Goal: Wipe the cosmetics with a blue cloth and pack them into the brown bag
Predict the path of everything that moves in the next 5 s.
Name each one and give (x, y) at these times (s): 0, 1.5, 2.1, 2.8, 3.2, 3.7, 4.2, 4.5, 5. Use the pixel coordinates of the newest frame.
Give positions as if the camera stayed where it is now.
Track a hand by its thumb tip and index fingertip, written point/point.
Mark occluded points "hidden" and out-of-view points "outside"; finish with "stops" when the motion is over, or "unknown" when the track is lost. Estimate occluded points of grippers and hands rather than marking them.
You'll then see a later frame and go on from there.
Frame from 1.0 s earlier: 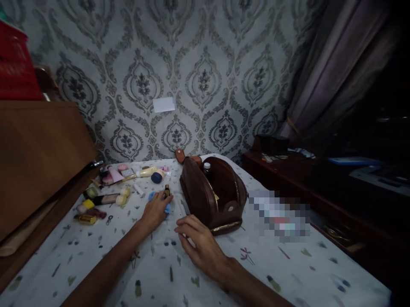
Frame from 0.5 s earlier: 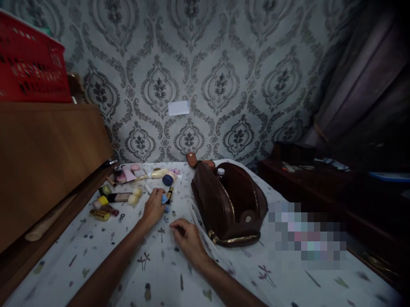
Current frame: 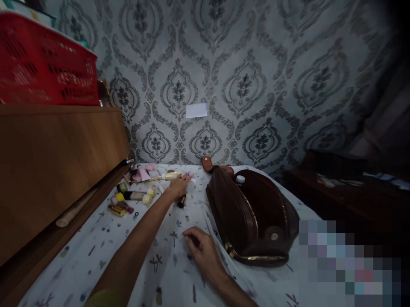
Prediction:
blue cloth: hidden (169, 212) (170, 212) (164, 211) (157, 202) (157, 200) (166, 186) (170, 180) (172, 194)
cream tube with white cap: (171, 175) (171, 175) (171, 175) (171, 175) (171, 175) (171, 175) (171, 175) (177, 182) (169, 182)
left hand: (183, 188)/(192, 176) (163, 209)/(176, 194) (163, 210)/(174, 195) (157, 210)/(168, 195) (150, 207)/(158, 196) (152, 202)/(159, 193) (174, 179)/(173, 173) (168, 180)/(172, 175) (173, 196)/(177, 192)

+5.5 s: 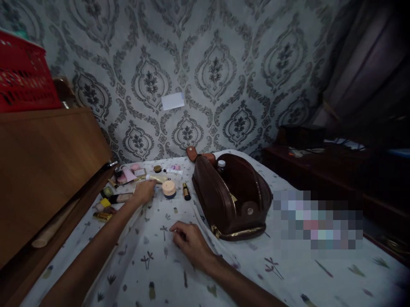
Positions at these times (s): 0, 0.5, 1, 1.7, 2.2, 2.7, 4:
blue cloth: hidden hidden hidden (132, 224) (142, 242) (170, 228) (151, 217)
cream tube with white cap: (155, 179) (154, 191) (153, 192) (154, 222) (168, 224) hidden (167, 230)
left hand: (150, 188)/(155, 184) (154, 185)/(154, 180) (144, 186)/(153, 186) (140, 213)/(141, 210) (158, 219)/(158, 221) (172, 237)/(177, 228) (153, 213)/(155, 209)
right hand: (176, 236)/(167, 234) (176, 235)/(168, 234) (177, 236)/(167, 234) (174, 236)/(167, 234) (159, 241)/(167, 214) (171, 238)/(178, 204) (165, 243)/(165, 216)

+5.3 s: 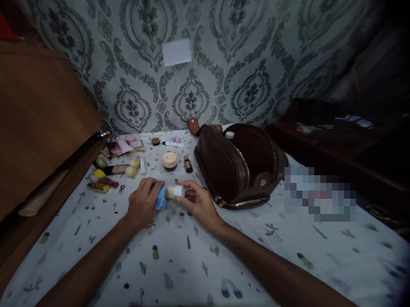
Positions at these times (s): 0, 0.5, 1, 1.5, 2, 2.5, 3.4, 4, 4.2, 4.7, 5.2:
blue cloth: (161, 199) (153, 196) (141, 183) (167, 197) (158, 197) (162, 197) (158, 211) (160, 203) (153, 200) (152, 182) (160, 193)
cream tube with white cap: (174, 193) (171, 189) (171, 195) (179, 192) (174, 193) (177, 197) (179, 221) (175, 194) (179, 189) (178, 196) (177, 204)
left hand: (157, 194)/(165, 183) (151, 188)/(154, 187) (143, 175)/(141, 171) (166, 201)/(174, 186) (161, 196)/(166, 189) (165, 190)/(168, 191) (160, 190)/(161, 196) (161, 191)/(159, 180) (154, 179)/(153, 177) (137, 171)/(153, 172) (161, 191)/(165, 181)
right hand: (176, 197)/(177, 187) (178, 193)/(179, 182) (179, 193)/(178, 181) (178, 193)/(180, 187) (181, 189)/(182, 180) (179, 191)/(177, 184) (176, 215)/(169, 214) (174, 204)/(170, 192) (178, 194)/(175, 185) (175, 199)/(173, 192) (173, 205)/(170, 200)

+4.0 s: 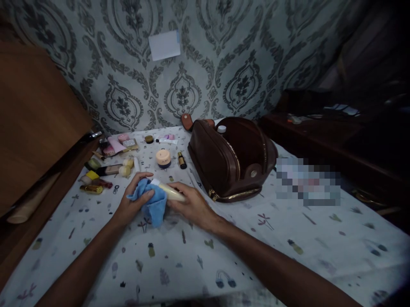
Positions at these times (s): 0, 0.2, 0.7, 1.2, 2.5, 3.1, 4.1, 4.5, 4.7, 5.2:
blue cloth: (152, 201) (146, 198) (143, 180) (153, 190) (148, 199) (145, 200) (144, 197) (144, 199) (145, 201) (152, 191)
cream tube with white cap: (169, 191) (173, 186) (171, 193) (170, 200) (167, 195) (167, 205) (159, 204) (161, 208) (163, 212) (162, 205)
left hand: (153, 189)/(152, 178) (146, 178)/(145, 175) (127, 170)/(144, 170) (153, 189)/(157, 178) (150, 188)/(154, 181) (146, 188)/(151, 184) (150, 187)/(153, 181) (150, 185)/(154, 182) (149, 185)/(156, 184) (159, 190)/(161, 175)
right hand: (167, 201)/(163, 189) (169, 190)/(168, 182) (166, 196)/(166, 189) (165, 201)/(163, 197) (167, 205)/(166, 188) (167, 199)/(163, 199) (158, 217)/(157, 198) (162, 216)/(155, 204) (161, 217)/(154, 209) (160, 213)/(160, 194)

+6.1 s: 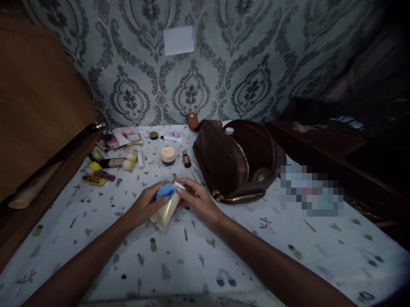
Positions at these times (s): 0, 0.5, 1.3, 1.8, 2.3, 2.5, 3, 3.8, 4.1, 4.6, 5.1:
blue cloth: (165, 191) (159, 196) (146, 184) (173, 185) (157, 185) (155, 184) (157, 183) (174, 186) (159, 180) (162, 184) (164, 186)
cream tube with white cap: (167, 209) (171, 198) (167, 183) (181, 186) (173, 184) (173, 183) (174, 182) (183, 184) (173, 185) (175, 183) (179, 185)
left hand: (170, 193)/(175, 189) (165, 187)/(171, 190) (150, 172)/(149, 168) (171, 197)/(179, 182) (157, 184)/(161, 175) (156, 182)/(159, 175) (157, 183)/(159, 171) (168, 194)/(181, 182) (155, 185)/(163, 174) (160, 189)/(165, 178) (165, 191)/(168, 176)
right hand: (175, 188)/(172, 184) (180, 182)/(180, 177) (179, 184)/(180, 177) (176, 189)/(180, 183) (183, 177)/(183, 179) (179, 184)/(181, 183) (179, 186)/(181, 178) (177, 188)/(181, 184) (179, 183)/(183, 181) (177, 187)/(179, 178) (182, 179)/(184, 186)

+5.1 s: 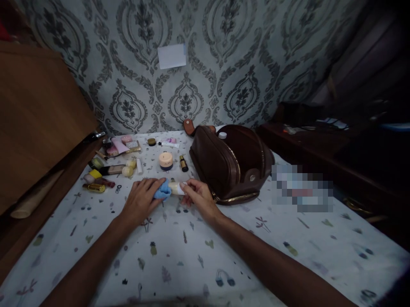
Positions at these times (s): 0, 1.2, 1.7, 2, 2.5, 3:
blue cloth: (163, 190) hidden (166, 170) (170, 167) (179, 177) (212, 149)
cream tube with white cap: (176, 188) (176, 191) (200, 167) (220, 165) (213, 169) (264, 113)
right hand: (178, 183)/(181, 189) (187, 180)/(185, 180) (227, 165)/(221, 154) (234, 173)/(233, 159) (222, 191)/(223, 176) (295, 122)/(288, 104)

